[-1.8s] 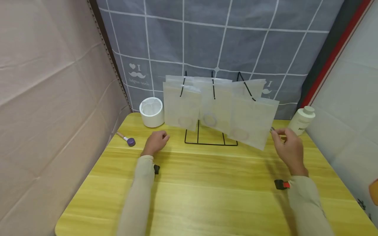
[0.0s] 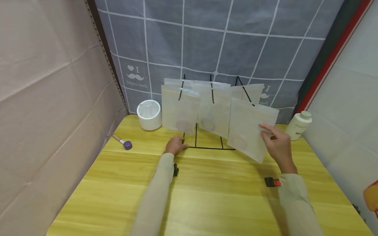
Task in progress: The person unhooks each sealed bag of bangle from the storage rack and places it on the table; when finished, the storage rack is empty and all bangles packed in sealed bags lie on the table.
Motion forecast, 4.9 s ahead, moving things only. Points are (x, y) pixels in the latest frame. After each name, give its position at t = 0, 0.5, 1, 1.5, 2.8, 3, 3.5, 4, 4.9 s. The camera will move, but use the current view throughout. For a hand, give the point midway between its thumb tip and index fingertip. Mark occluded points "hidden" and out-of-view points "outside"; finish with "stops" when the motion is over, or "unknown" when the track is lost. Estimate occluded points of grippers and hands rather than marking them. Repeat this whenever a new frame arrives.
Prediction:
sealed bag with pink bangle: (252, 130) (263, 145) (305, 187) (314, 190) (322, 186) stops
sealed bag with pale bangle: (247, 94) (247, 94) (247, 94) (247, 94) (247, 94) (247, 94) (247, 94) (242, 107) (243, 115)
right hand: (263, 129) (278, 142) (319, 175) (325, 184) unknown

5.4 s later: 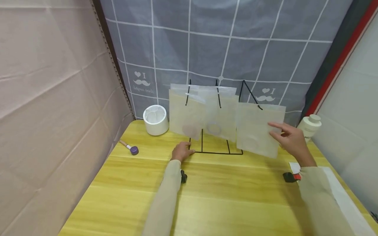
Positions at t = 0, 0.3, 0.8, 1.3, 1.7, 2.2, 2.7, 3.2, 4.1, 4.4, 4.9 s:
sealed bag with pale bangle: (260, 129) (264, 132) (283, 152) (286, 186) (284, 187) (285, 186) (291, 183) stops
sealed bag with blue-grey bangle: (220, 117) (220, 117) (220, 117) (220, 117) (220, 117) (220, 117) (220, 117) (220, 117) (222, 118) (223, 122) (225, 129)
right hand: (272, 129) (277, 131) (296, 152) (293, 178) (291, 183) (291, 182) unknown

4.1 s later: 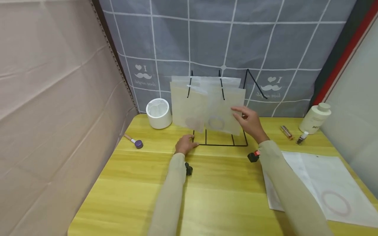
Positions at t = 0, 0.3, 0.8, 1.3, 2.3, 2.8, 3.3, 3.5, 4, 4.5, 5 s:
sealed bag with blue-grey bangle: (225, 110) (226, 115) (228, 122) (236, 127) (250, 177) (251, 177) (248, 183) stops
sealed bag with dark brown bangle: (224, 83) (224, 83) (224, 83) (224, 83) (224, 83) (224, 83) (224, 83) (224, 83) (224, 83) (216, 103) (217, 105)
right hand: (233, 111) (235, 115) (239, 122) (247, 130) (258, 171) (259, 172) (254, 146) (245, 123) (230, 103) (223, 107) (226, 106)

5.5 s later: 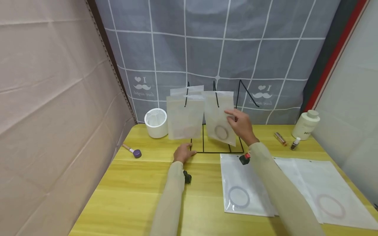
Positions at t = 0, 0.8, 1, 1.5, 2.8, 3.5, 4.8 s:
sealed bag with dark brown bangle: (220, 117) (232, 132) (232, 143) (214, 183) (206, 181) stops
left hand: (194, 148) (194, 148) (194, 148) (193, 147) (193, 148) (193, 148) (179, 117)
right hand: (226, 114) (241, 129) (242, 141) (221, 171) (245, 147) (242, 148) (242, 149)

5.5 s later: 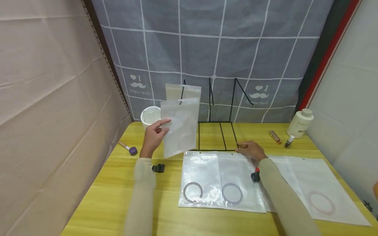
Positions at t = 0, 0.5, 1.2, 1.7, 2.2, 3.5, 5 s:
sealed bag with light pink bangle: (180, 127) (173, 143) (167, 179) (165, 179) (164, 179) (168, 181) (168, 181)
sealed bag with lavender bangle: (182, 92) (182, 92) (182, 92) (182, 92) (182, 92) (192, 108) (189, 127)
left hand: (169, 125) (161, 139) (155, 171) (156, 172) (156, 173) (173, 104) (165, 122)

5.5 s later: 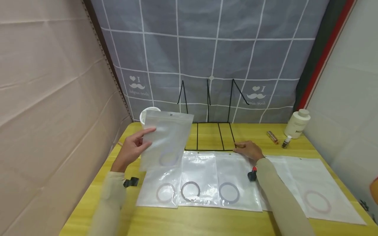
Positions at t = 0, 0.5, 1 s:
sealed bag with lavender bangle: (165, 140) (129, 179) (131, 184)
left hand: (152, 137) (116, 171) (121, 178)

